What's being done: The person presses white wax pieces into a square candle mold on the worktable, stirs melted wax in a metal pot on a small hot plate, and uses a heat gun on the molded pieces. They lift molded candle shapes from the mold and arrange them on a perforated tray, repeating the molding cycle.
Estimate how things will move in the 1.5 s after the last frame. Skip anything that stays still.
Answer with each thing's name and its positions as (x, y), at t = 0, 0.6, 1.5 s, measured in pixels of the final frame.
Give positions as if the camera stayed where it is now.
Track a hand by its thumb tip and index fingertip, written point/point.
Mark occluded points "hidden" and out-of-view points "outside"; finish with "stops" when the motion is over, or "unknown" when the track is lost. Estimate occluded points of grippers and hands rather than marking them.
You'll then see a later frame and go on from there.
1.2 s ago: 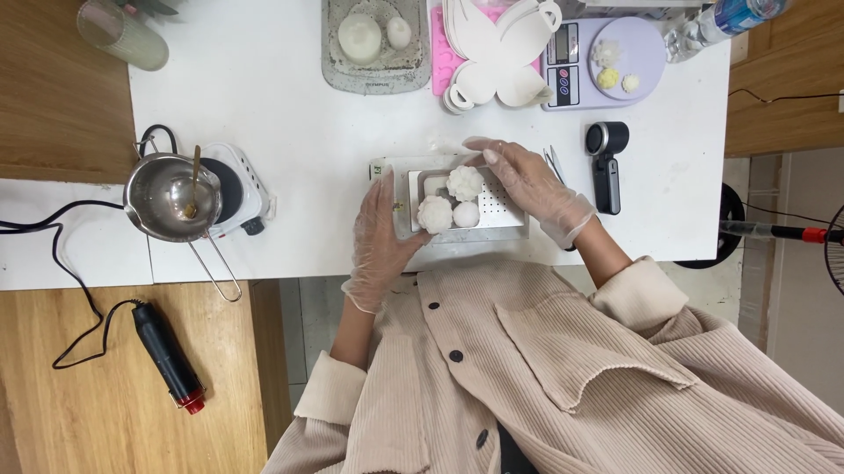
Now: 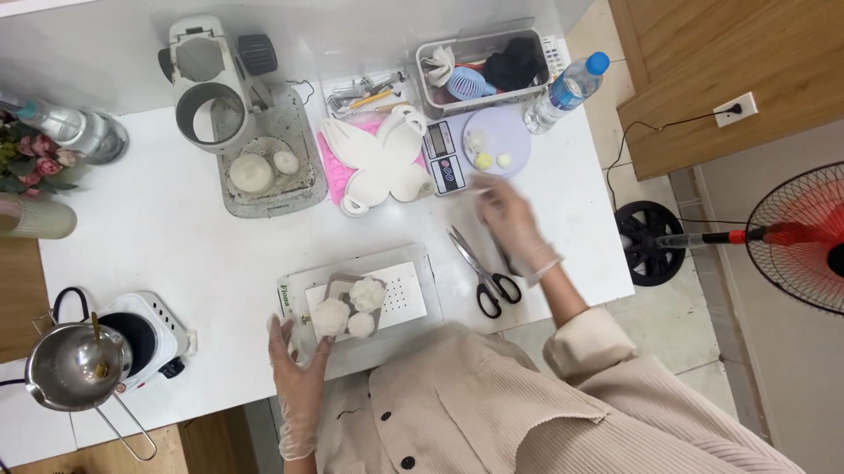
small pale cream wax flower: (504, 161) (502, 153) (343, 254)
left hand: (332, 338)/(271, 317) (333, 353)/(271, 346) (323, 360)/(265, 353)
right hand: (478, 204)/(474, 181) (501, 163)/(510, 146) (350, 254)/(344, 244)

